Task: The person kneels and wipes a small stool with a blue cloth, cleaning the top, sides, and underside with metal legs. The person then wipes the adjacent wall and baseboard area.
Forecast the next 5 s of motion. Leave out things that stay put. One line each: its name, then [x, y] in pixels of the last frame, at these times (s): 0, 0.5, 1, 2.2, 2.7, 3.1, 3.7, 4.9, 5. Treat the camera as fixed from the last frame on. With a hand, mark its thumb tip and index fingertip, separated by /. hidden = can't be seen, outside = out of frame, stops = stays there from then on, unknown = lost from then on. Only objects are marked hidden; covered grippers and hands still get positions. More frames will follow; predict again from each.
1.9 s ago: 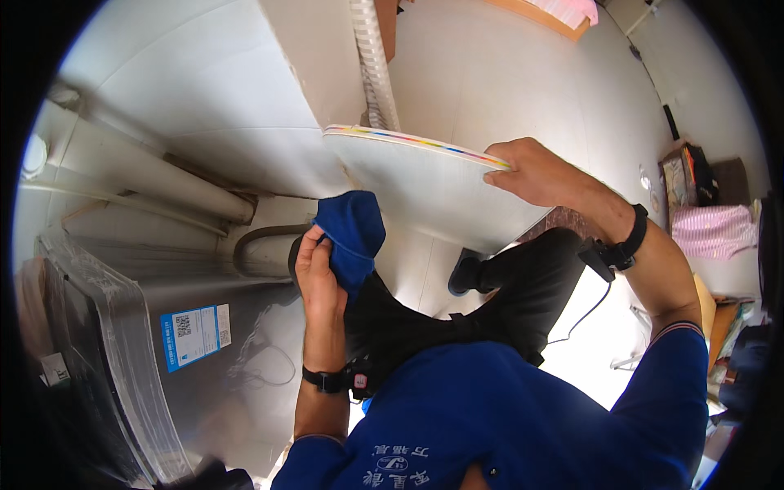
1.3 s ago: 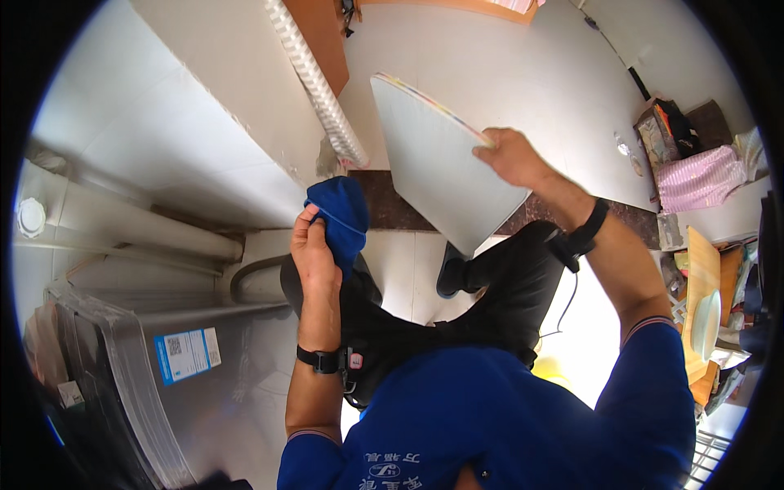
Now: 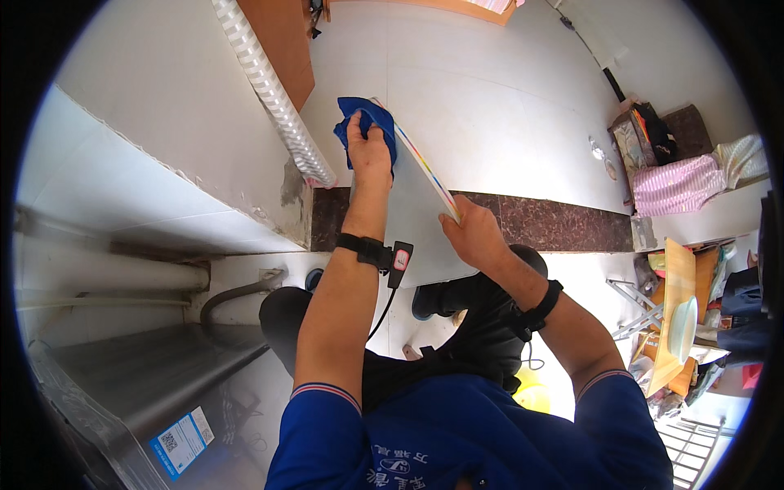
small folding table with wire legs: [414, 211] [394, 207] [396, 212] [420, 211] [416, 200] [433, 199] [447, 197] stops
blue cloth: [368, 125] [370, 109] [351, 115] [402, 120] [357, 112] [406, 107] [386, 170] [422, 173] [431, 169]
left hand: [373, 122]/[360, 110] [397, 110]/[384, 86] [356, 112]/[328, 103] [383, 122]/[364, 116] [345, 105]/[337, 107] [402, 110]/[390, 102] [386, 173]/[378, 169] [421, 188]/[412, 181] [431, 185]/[422, 177]
right hand: [445, 217]/[452, 210] [441, 221]/[451, 214] [439, 224]/[445, 216] [460, 220]/[471, 222] [463, 225]/[474, 224] [476, 230]/[484, 229] [503, 236]/[506, 236] [492, 240]/[498, 241] [493, 240]/[498, 241]

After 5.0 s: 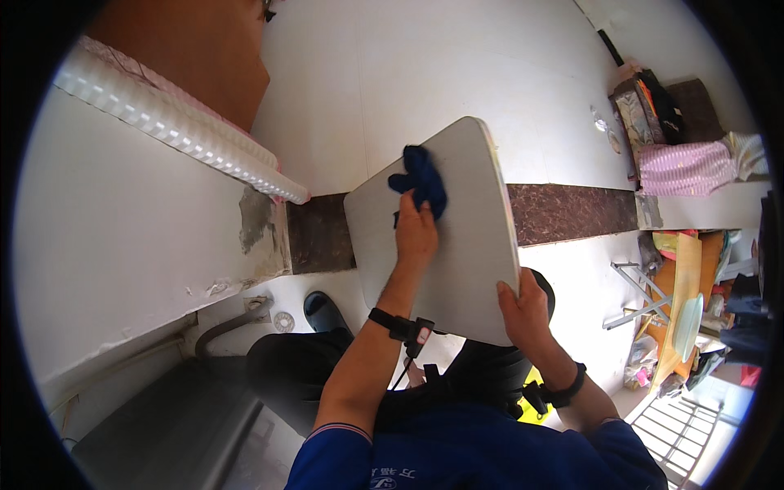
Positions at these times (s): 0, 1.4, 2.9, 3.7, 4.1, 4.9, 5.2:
small folding table with wire legs: [451, 233] [421, 233] [396, 229] [397, 252] [395, 252] [397, 228] [385, 221]
blue cloth: [421, 181] [360, 222] [360, 210] [374, 125] [379, 147] [427, 310] [432, 335]
left hand: [423, 203]/[411, 191] [365, 232]/[352, 227] [363, 228]/[349, 210] [385, 129]/[350, 102] [390, 168]/[361, 134] [427, 338]/[411, 308] [432, 368]/[423, 345]
right hand: [503, 284]/[509, 282] [479, 301]/[487, 291] [451, 282]/[460, 272] [415, 284]/[428, 266] [408, 285]/[423, 264] [452, 260]/[413, 241] [415, 259]/[405, 237]

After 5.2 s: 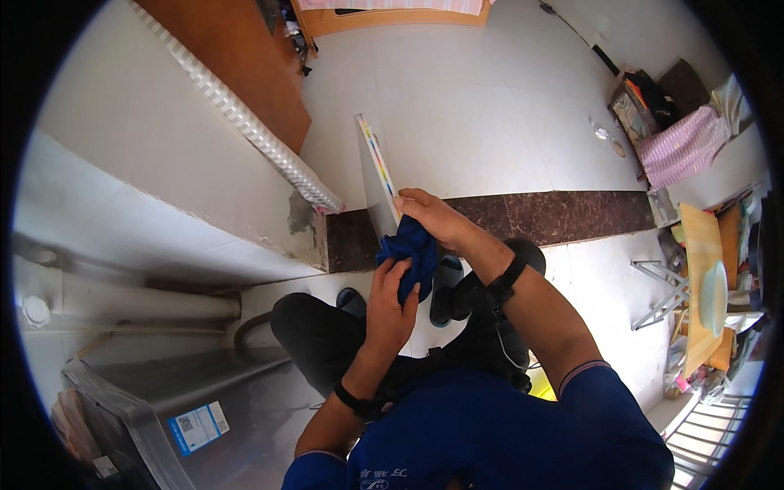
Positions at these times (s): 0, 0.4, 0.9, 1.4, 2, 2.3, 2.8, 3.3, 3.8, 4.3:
small folding table with wire legs: [379, 181] [382, 189] [371, 192] [393, 203] [399, 201] [406, 199] [397, 199] [401, 203] [398, 201] [392, 202]
blue cloth: [412, 254] [405, 256] [392, 188] [399, 213] [396, 258] [396, 262] [401, 288] [406, 254] [431, 254] [420, 220]
left hand: [415, 286]/[405, 261] [388, 263]/[378, 251] [387, 194]/[380, 185] [396, 222]/[387, 211] [392, 258]/[387, 256] [390, 260]/[386, 259] [393, 283]/[394, 283] [402, 257]/[397, 252] [432, 268]/[421, 248] [417, 236]/[406, 212]
right hand: [395, 197]/[397, 200] [398, 208]/[403, 199] [404, 207]/[407, 205] [423, 220]/[421, 197] [438, 229]/[436, 206] [444, 232]/[445, 210] [433, 230]/[431, 207] [436, 222]/[431, 198] [428, 209]/[428, 192] [430, 200]/[428, 193]

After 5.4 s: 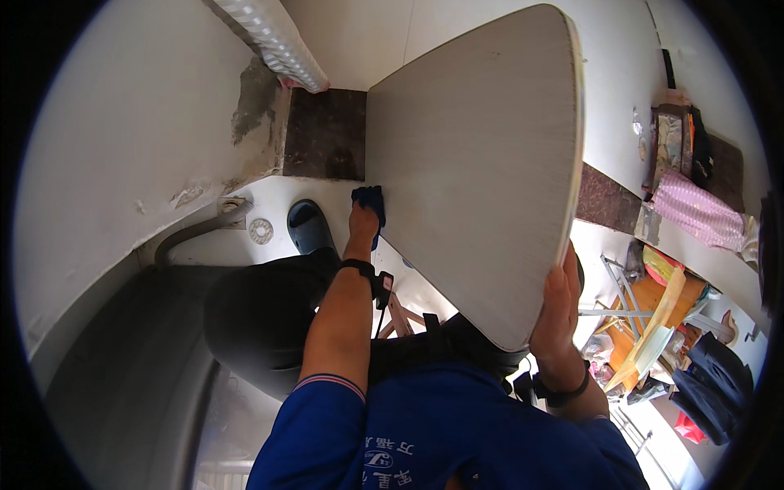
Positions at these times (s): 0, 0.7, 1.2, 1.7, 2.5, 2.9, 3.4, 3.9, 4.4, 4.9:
small folding table with wire legs: [480, 171] [489, 165] [467, 201] [497, 156] [501, 209] [512, 210] [510, 172] [405, 205] [426, 260] [431, 258]
blue cloth: [371, 205] [370, 183] [371, 229] [437, 323] [565, 272] [447, 280] [435, 299] [631, 222] [477, 192] [509, 73]
left hand: [370, 204]/[362, 195] [363, 179]/[356, 176] [364, 227]/[376, 223] [414, 316]/[437, 303] [521, 298]/[517, 261] [452, 309]/[407, 287] [426, 321]/[340, 263] [371, 232]/[343, 171] [379, 323]/[365, 281] [370, 345]/[363, 314]
right hand: [559, 268]/[540, 223] [564, 263]/[544, 222] [500, 240]/[498, 190] [498, 202]/[488, 163] [568, 271]/[530, 232] [487, 285]/[444, 256] [486, 296]/[447, 240] [666, 231]/[634, 176] [422, 226]/[478, 198] [554, 62]/[524, 65]

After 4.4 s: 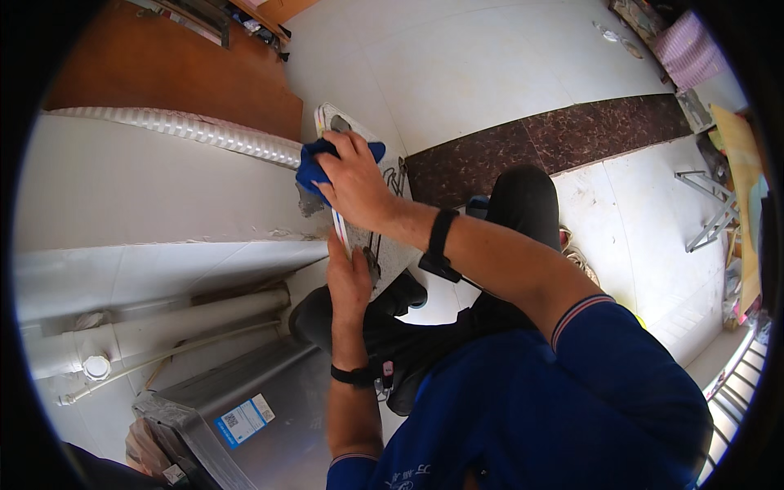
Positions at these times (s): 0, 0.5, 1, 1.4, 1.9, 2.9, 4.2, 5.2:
small folding table with wire legs: [365, 206] [371, 205] [368, 215] [369, 218] [368, 222] [368, 190] [352, 191] [347, 218]
blue cloth: [328, 162] [346, 116] [367, 144] [351, 140] [366, 177] [372, 216] [393, 237] [373, 199]
left hand: [357, 247]/[337, 224] [363, 267]/[346, 243] [360, 263]/[344, 239] [360, 260]/[344, 239] [346, 257]/[342, 239] [343, 242]/[342, 228] [338, 217]/[332, 207] [349, 263]/[336, 245]
right hand: [322, 182]/[323, 162] [345, 99]/[359, 104] [368, 117]/[375, 119] [349, 147]/[365, 140] [361, 155]/[369, 152] [367, 217]/[365, 211] [385, 259]/[389, 244] [375, 217]/[383, 202]

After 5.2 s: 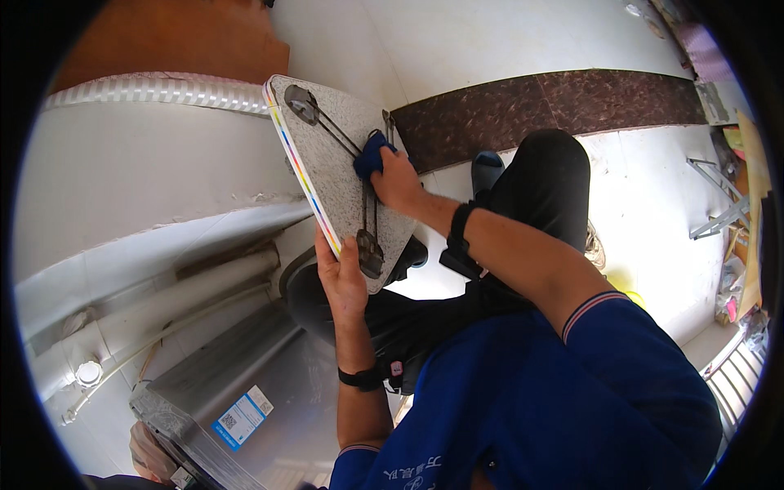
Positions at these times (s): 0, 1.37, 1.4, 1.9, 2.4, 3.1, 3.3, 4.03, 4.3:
small folding table with wire legs: [343, 181] [342, 174] [341, 176] [367, 157] [344, 185] stops
blue cloth: [372, 154] [381, 138] [382, 138] [423, 127] [465, 186] [488, 255] [503, 238] [535, 163] [631, 154]
left hand: [347, 236]/[330, 213] [341, 248]/[319, 223] [340, 247]/[319, 223] [347, 236]/[329, 212] [313, 245]/[295, 226] [309, 238]/[292, 219] [317, 236]/[294, 219] [337, 231]/[287, 219] [335, 229]/[287, 216]
right hand: [374, 175]/[383, 157] [370, 132]/[379, 117] [373, 130]/[382, 115] [418, 126]/[426, 110] [440, 171]/[449, 166] [473, 236]/[484, 230] [498, 234]/[507, 231] [558, 118]/[529, 97] [688, 91]/[653, 64]

